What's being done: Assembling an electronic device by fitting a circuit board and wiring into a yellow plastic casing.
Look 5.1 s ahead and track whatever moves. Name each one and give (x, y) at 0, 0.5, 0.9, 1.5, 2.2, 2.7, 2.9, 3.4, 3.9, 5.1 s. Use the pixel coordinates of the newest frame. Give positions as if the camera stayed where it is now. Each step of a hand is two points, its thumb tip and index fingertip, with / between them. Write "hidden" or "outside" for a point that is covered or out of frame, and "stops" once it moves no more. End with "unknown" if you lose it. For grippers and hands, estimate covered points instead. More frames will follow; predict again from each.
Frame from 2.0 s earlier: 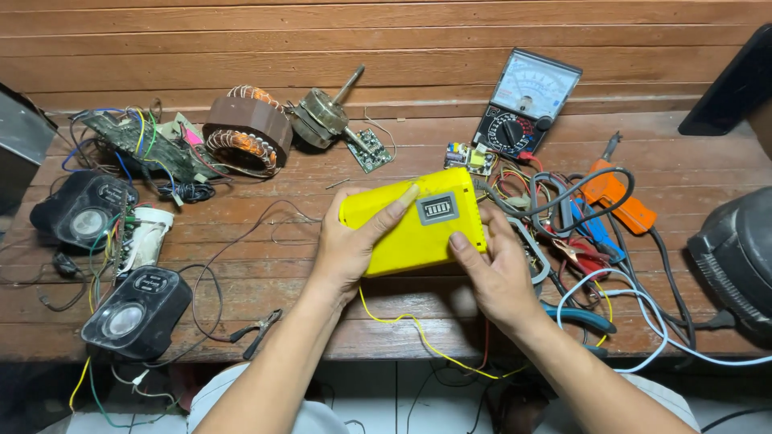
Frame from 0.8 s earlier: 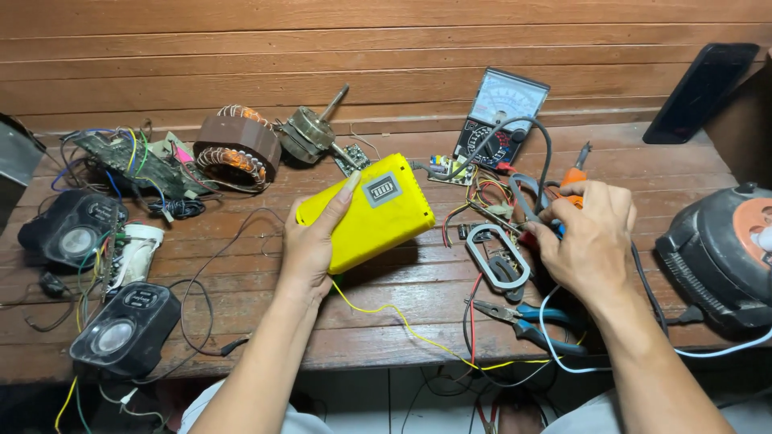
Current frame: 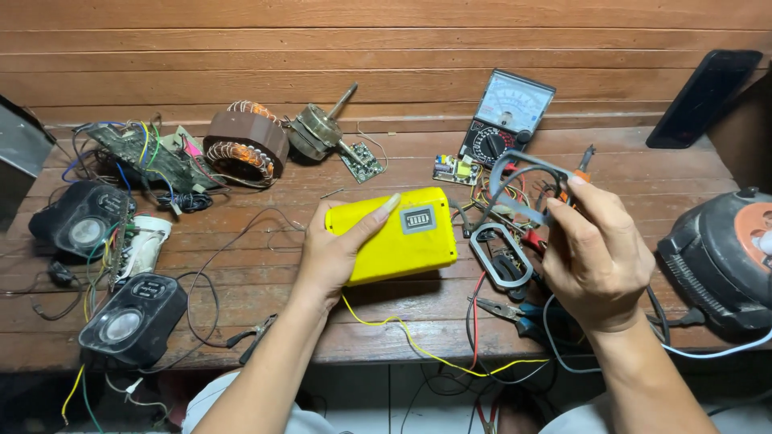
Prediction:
yellow plastic device casing: (392, 235) (389, 230) (393, 230) (406, 249) (403, 247) (414, 247) stops
gray oval plastic trim ring: (531, 187) (458, 196) (448, 188) (480, 232) (482, 245) (498, 239) (498, 233) (508, 234) (504, 238) (510, 231)
left hand: (385, 213)/(357, 213) (380, 207)/(354, 210) (376, 206)/(359, 210) (395, 221)/(378, 219) (392, 218)/(375, 219) (404, 213)/(384, 221) (399, 213)/(381, 220) (395, 213)/(377, 219) stops
right hand: (566, 210)/(555, 202) (496, 260)/(481, 245) (478, 266)/(474, 258) (478, 255)/(477, 198) (492, 253)/(475, 217) (509, 218)/(485, 209) (516, 215)/(491, 201) (521, 218)/(495, 201) (522, 219)/(494, 199) (531, 209)/(489, 210)

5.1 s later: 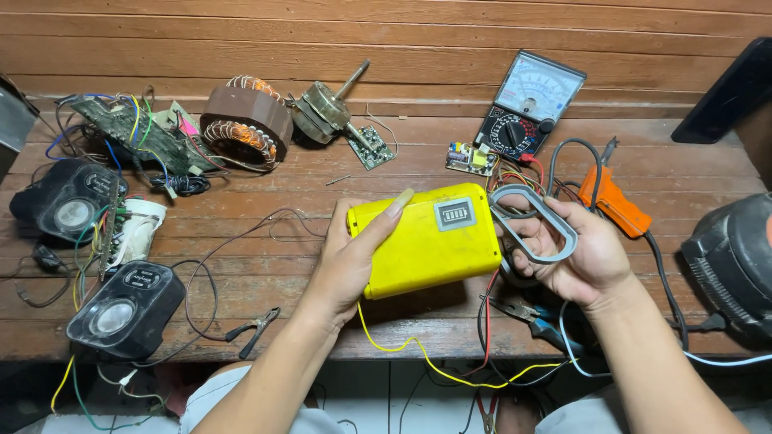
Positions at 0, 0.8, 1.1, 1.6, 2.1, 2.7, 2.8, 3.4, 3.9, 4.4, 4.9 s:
yellow plastic device casing: (425, 241) (423, 240) (428, 245) (432, 246) (450, 246) (462, 264) (468, 267) (479, 268) (481, 269) (449, 276) (455, 283)
gray oval plastic trim ring: (532, 224) (522, 236) (505, 239) (500, 236) (524, 230) (536, 238) (546, 242) (570, 261) (531, 282) (497, 300) (514, 317)
left hand: (406, 206)/(388, 211) (399, 202)/(387, 211) (402, 212)/(390, 215) (417, 221)/(398, 214) (441, 256)/(400, 211) (462, 290)/(412, 240) (464, 291)/(414, 239) (455, 326)/(417, 237) (443, 291)/(455, 222) (444, 274)/(458, 243) (459, 277)/(470, 260)
right hand: (552, 202)/(507, 201) (534, 223)/(509, 200) (506, 235)/(495, 199) (499, 240)/(496, 197) (547, 228)/(517, 189) (563, 233)/(522, 202) (568, 237)/(525, 199) (560, 296)/(539, 230) (489, 307)/(528, 239) (486, 356)/(496, 242) (495, 352)/(507, 256)

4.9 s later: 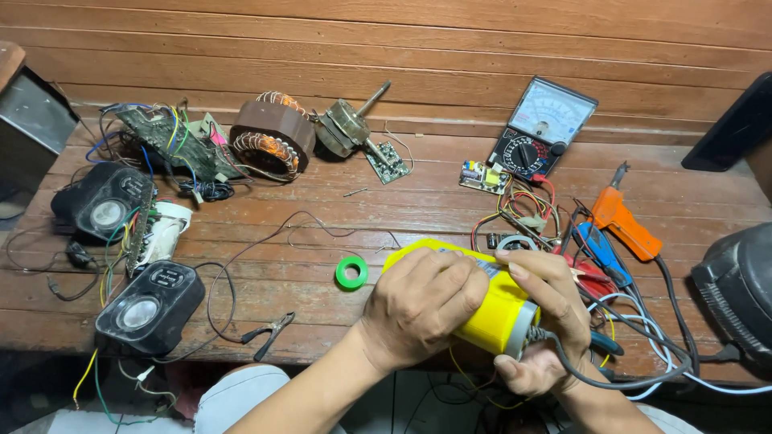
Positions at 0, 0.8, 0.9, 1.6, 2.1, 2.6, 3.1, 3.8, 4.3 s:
yellow plastic device casing: (466, 295) (470, 276) (470, 261) (477, 286) (476, 292) (467, 278) (478, 242) (456, 225) (444, 218)
gray oval plastic trim ring: (521, 330) (497, 274) (492, 247) (490, 227) (489, 237) (476, 215) (519, 194) (507, 209) (496, 217)
left hand: (469, 290)/(480, 274) (482, 312)/(485, 234) (485, 293)/(472, 211) (469, 246)/(459, 201) (473, 254)/(465, 212) (461, 233)/(448, 201) (429, 206)/(436, 204) (416, 201)/(406, 191) (424, 199)/(396, 183)
right hand: (503, 364)/(516, 273) (487, 341)/(502, 220) (496, 323)/(508, 218) (491, 327)/(541, 217) (490, 287)/(539, 239) (483, 269)/(518, 208) (515, 223)/(536, 216) (498, 220)/(509, 227) (474, 248)/(492, 237)

